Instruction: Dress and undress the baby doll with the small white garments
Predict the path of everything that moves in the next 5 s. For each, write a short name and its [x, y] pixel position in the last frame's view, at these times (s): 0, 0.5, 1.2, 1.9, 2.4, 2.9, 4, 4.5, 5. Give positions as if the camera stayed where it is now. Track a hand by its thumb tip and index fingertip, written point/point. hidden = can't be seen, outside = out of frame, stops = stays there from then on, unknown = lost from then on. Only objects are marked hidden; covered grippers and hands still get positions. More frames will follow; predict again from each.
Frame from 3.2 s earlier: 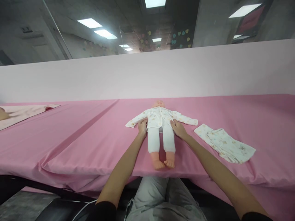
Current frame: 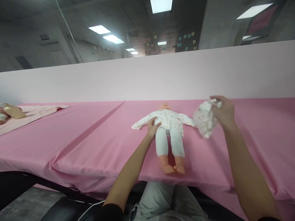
white printed baby pants: [206, 118] [164, 108] [173, 131] [175, 104] [174, 123] [173, 125] [203, 99] [201, 116] [187, 120]
left hand: [161, 123]/[157, 117] [161, 124]/[158, 122] [154, 114]/[161, 111] [161, 121]/[155, 111] [160, 121]/[159, 113] [160, 120]/[158, 117] [170, 74]/[161, 64] [168, 69]/[163, 58] [164, 98]/[171, 96]
right hand: [215, 106]/[210, 98] [174, 86]/[171, 83] [162, 120]/[157, 119] [197, 86]/[194, 81] [171, 113]/[166, 114] [159, 114]/[160, 112] [259, 72]/[252, 59] [228, 79]/[226, 70] [194, 92]/[190, 91]

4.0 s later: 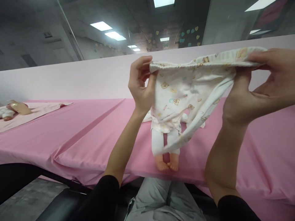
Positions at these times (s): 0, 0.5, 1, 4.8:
white printed baby pants: [184, 95] [180, 112] [178, 117] [168, 118]
left hand: [160, 70]/[151, 61] [160, 66]/[156, 54] [161, 95]/[168, 93] [150, 117]/[150, 116]
right hand: [251, 67]/[244, 54] [223, 76]/[222, 66] [191, 90]/[187, 88] unknown

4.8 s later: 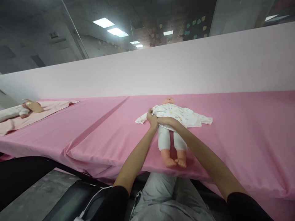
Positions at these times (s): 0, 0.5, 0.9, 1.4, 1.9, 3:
white printed baby pants: [174, 115] [172, 112] [172, 111] [176, 115] [174, 113] [197, 109]
left hand: [156, 114]/[156, 112] [160, 111]/[156, 107] [156, 110]/[154, 105] [167, 115]/[167, 106] [163, 108]/[167, 106] [168, 130]/[170, 128]

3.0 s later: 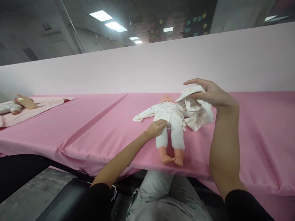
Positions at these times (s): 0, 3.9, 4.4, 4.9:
white printed baby pants: [195, 108] [171, 129] [169, 135] [168, 134]
right hand: [189, 97]/[184, 86] [156, 113]/[154, 87] [147, 127]/[140, 114] [149, 127]/[142, 114]

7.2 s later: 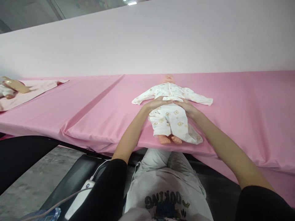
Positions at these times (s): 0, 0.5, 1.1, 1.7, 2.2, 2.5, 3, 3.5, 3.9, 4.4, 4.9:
white printed baby pants: [171, 120] [170, 117] [170, 118] [168, 118] [167, 117] [168, 117] [166, 117] stops
left hand: [170, 101]/[170, 98] [170, 98]/[172, 99] [170, 103]/[172, 99] [171, 109]/[173, 102] [173, 99]/[174, 96] [170, 108]/[171, 99] [168, 98]/[174, 101] [173, 104]/[175, 97] [173, 107]/[174, 98] [171, 102]/[174, 101] [172, 106]/[175, 98]
right hand: [172, 103]/[171, 99] [170, 107]/[168, 104] [173, 98]/[171, 100] [172, 100]/[170, 99] [170, 105]/[168, 99] [173, 104]/[172, 99] [170, 103]/[167, 98] [174, 98]/[170, 98] [173, 106]/[170, 101] [173, 106]/[169, 101] [173, 111]/[169, 103]

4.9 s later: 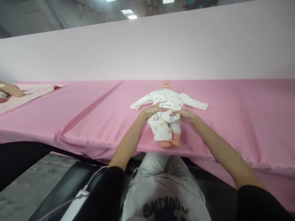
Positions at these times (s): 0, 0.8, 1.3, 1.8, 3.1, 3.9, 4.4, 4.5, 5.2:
white printed baby pants: [163, 123] [161, 123] [160, 120] [151, 116] [162, 122] stops
left hand: [170, 111]/[172, 103] [167, 115]/[171, 109] [159, 106]/[156, 107] [147, 97]/[150, 100] [169, 116]/[171, 112] [170, 102]/[170, 94] [169, 104]/[169, 97] [169, 105]/[170, 96] [165, 107]/[170, 100]
right hand: [171, 115]/[167, 108] [171, 115]/[167, 110] [178, 113]/[176, 113] [165, 133]/[160, 133] [175, 105]/[184, 90] [169, 115]/[166, 104] [162, 117]/[168, 104] [165, 115]/[169, 101] [165, 115]/[169, 111]

